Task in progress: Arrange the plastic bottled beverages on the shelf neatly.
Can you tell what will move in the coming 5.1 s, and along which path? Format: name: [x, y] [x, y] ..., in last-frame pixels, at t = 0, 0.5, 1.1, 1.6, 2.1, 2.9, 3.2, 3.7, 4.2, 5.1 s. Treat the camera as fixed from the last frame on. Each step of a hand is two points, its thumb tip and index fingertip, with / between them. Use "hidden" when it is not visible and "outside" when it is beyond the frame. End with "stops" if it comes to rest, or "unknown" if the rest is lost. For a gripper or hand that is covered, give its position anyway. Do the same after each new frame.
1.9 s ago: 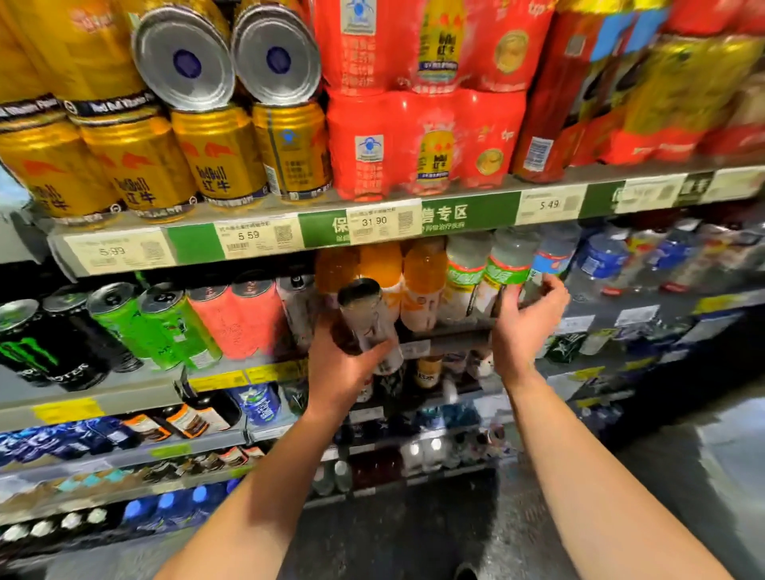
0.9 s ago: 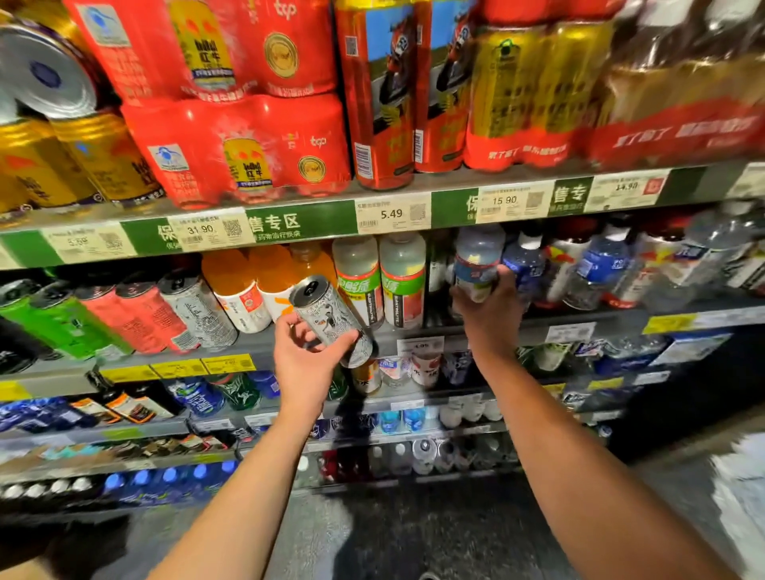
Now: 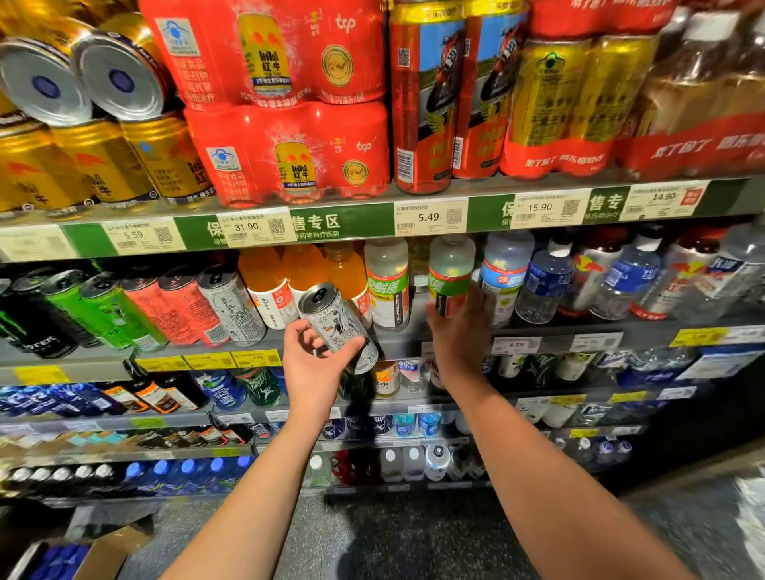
silver-white energy drink can: [338, 328] [328, 326] [302, 326] [282, 326] [272, 333] [238, 328] [233, 329] [205, 335] [187, 344] [229, 321]
clear electrolyte bottle with green label: [387, 283] [389, 282] [414, 281] stops
orange drink bottle with white and orange label: [347, 275] [347, 275] [347, 275] [346, 285] [368, 284] [377, 288] stops
orange drink bottle with white and orange label: [306, 270] [306, 270] [306, 270] [306, 270] [306, 270] [317, 281] [333, 284] stops
orange drink bottle with white and red label: [269, 287] [269, 287] [269, 287] [269, 287] [269, 287] [269, 287] [269, 287] [269, 287] [269, 281] [285, 289]
left hand: [359, 336]/[317, 323] [349, 334]/[308, 319] [322, 335]/[286, 325] [300, 349]/[269, 329] [287, 352]/[259, 327] [257, 343]/[223, 324] [252, 346]/[220, 322] [229, 349]/[193, 328] [209, 356]/[174, 337] [247, 339]/[215, 314]
right hand: [429, 303]/[471, 289] [385, 307]/[416, 282] [394, 308]/[439, 293] [331, 311]/[374, 290] [346, 307]/[392, 291] [296, 295]/[336, 279] [309, 308]/[363, 285] [262, 302]/[298, 283] [259, 309]/[288, 282] [270, 315]/[320, 290]

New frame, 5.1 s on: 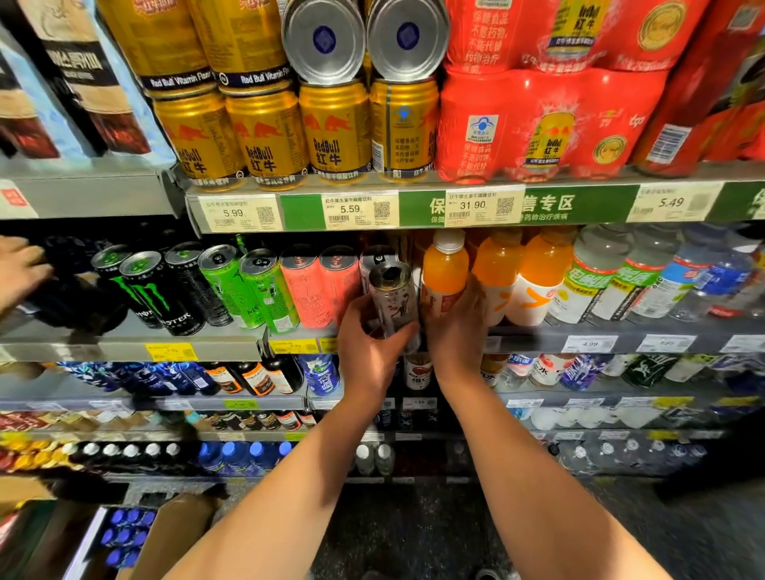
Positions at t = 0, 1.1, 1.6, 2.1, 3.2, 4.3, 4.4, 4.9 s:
silver-white energy drink can: [394, 305] [412, 283] [413, 277] [411, 294] stops
Pocari Sweat bottle with blue label: [720, 279] [720, 279] [720, 279] [720, 279] [720, 279] [725, 281] [738, 284] outside
left hand: [413, 325]/[378, 298] [436, 301]/[396, 278] [436, 284]/[389, 276] [435, 296]/[391, 283] [645, 340]/[627, 315] [697, 294]/[662, 278] [693, 294]/[661, 279] outside
right hand: [421, 301]/[472, 278] [436, 308]/[478, 279] [458, 305]/[479, 281] [462, 311]/[473, 283] [667, 318]/[690, 312] [702, 294]/[735, 267] [712, 295]/[743, 270] outside

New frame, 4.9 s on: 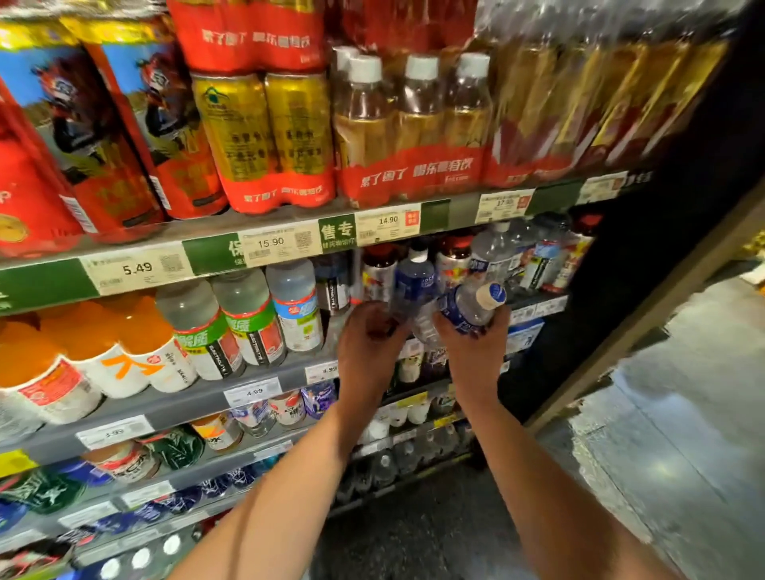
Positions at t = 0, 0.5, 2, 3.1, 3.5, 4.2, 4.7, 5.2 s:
Pocari Sweat bottle with blue label: [463, 310] [618, 311] [630, 324] [592, 262] [554, 254] [546, 260] stops
clear electrolyte bottle with light blue label: [544, 255] [544, 255] [559, 243] [537, 289] [493, 298] [488, 301] [491, 309] [461, 327]
red-capped Red Bull bottle with silver label: [573, 254] [573, 254] [573, 254] [573, 254] [573, 254] [573, 254] [568, 250] [596, 264]
left hand: [413, 322]/[396, 314] [550, 307]/[533, 284] [591, 244]/[559, 223] [576, 287]/[520, 277] [525, 294]/[475, 289] [516, 297]/[468, 290] [521, 306]/[474, 300] [492, 323]/[445, 330]
right hand: [433, 315]/[474, 292] [584, 316]/[624, 298] [615, 337]/[627, 311] [581, 273]/[599, 247] [544, 267]/[565, 246] [568, 261]/[589, 255] [556, 267]/[578, 250] [570, 281]/[591, 265]

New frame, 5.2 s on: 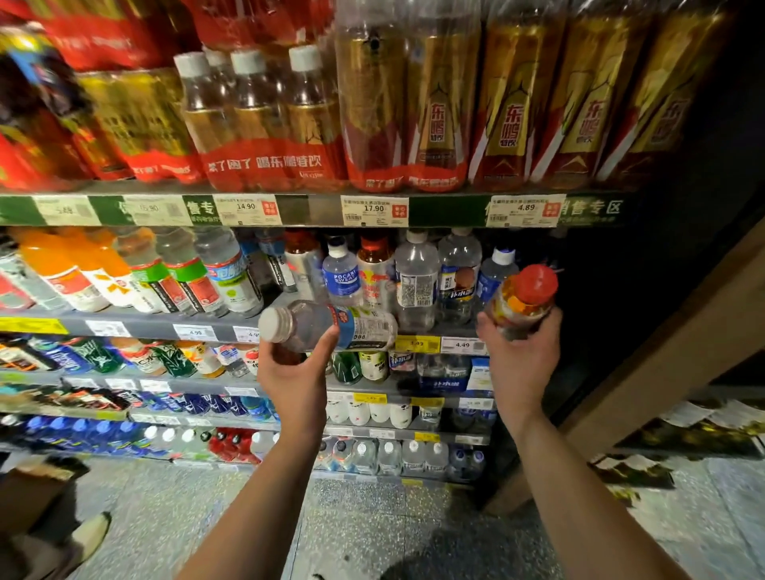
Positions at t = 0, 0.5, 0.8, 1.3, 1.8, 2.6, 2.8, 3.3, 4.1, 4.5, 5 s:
clear electrolyte bottle with light blue label: [329, 326] [242, 311] [244, 289] [254, 272] [261, 270] stops
red-capped Red Bull bottle with silver label: [521, 303] [374, 324] [324, 322] [309, 323] [341, 320] [433, 342] [429, 344] [391, 320] [338, 277] [334, 283] [334, 283]
Pocari Sweat bottle with blue label: [342, 275] [342, 275] [342, 275] [342, 275] [342, 275] [341, 275] [338, 280] [309, 292] [217, 305] [232, 308] [337, 321]
left hand: [334, 328]/[296, 322] [237, 308]/[199, 303] [239, 287]/[203, 274] [252, 270]/[215, 252] [265, 260]/[226, 247] [355, 284]/[323, 254] [357, 283]/[326, 259] [315, 297]/[290, 281] [216, 313]/[203, 297] [232, 317]/[220, 294] [337, 342]/[333, 295]
right hand: [477, 314]/[520, 303] [348, 342]/[379, 320] [311, 341]/[326, 315] [289, 342]/[320, 317] [314, 339]/[351, 314] [402, 363]/[432, 339] [398, 363]/[427, 341] [356, 338]/[390, 315] [309, 289]/[347, 282] [288, 306]/[307, 286] [334, 356]/[333, 320]

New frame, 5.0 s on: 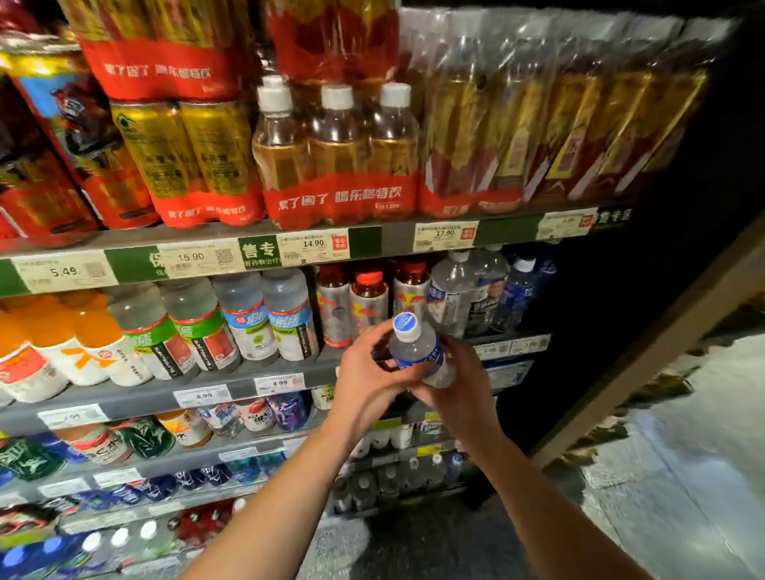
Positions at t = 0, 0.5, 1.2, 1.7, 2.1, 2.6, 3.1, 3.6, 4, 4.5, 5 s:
Pocari Sweat bottle with blue label: [418, 348] [574, 305] [550, 291] [559, 291] [559, 290] [559, 290] [559, 290] hidden hidden hidden hidden
left hand: [431, 369]/[406, 323] [467, 326]/[438, 310] [463, 319]/[440, 309] [456, 329]/[442, 325] [409, 361]/[392, 349] [334, 455]/[310, 439] [367, 480]/[348, 467] [381, 433]/[363, 426] [370, 402]/[341, 392] [372, 382]/[348, 386] [368, 384]/[347, 390]
right hand: [413, 385]/[418, 348] [549, 323]/[575, 305] [535, 307]/[558, 288] [537, 317]/[569, 293] [475, 334]/[492, 315] [369, 437]/[380, 422] [408, 452]/[420, 445] [399, 423]/[409, 408] [385, 406]/[401, 386] [377, 386]/[404, 365] [372, 378]/[408, 362]

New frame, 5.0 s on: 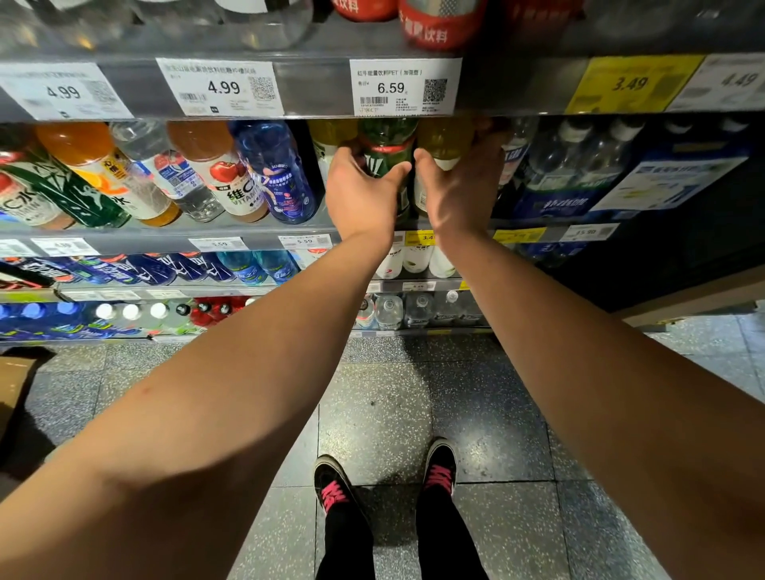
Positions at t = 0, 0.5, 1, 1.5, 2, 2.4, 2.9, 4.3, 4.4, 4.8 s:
yellow drink bottle with white cap: [441, 158] [449, 158] [436, 194] [290, 226] [204, 253] [193, 273] [195, 266] [103, 168] [99, 167] [89, 164]
clear water bottle with blue and pink label: [169, 171] [169, 171] [169, 171] [169, 171] [169, 171] [165, 163] [165, 155] [45, 233] [48, 232] [159, 237]
left hand: [409, 159]/[371, 166] [405, 168]/[368, 165] [358, 207]/[339, 195] [211, 215]/[184, 208] [168, 190]/[135, 159] [176, 196]/[128, 165] [181, 166]/[131, 156] [49, 234]/[6, 213] [51, 233]/[13, 215] [167, 242]/[128, 223]
right hand: [418, 149]/[490, 132] [414, 165]/[472, 136] [407, 211]/[460, 174] [272, 249]/[304, 203] [196, 255]/[249, 221] [194, 271]/[243, 243] [199, 265]/[248, 236] [101, 147]/[167, 147] [102, 154]/[157, 147] [262, 220]/[288, 210]

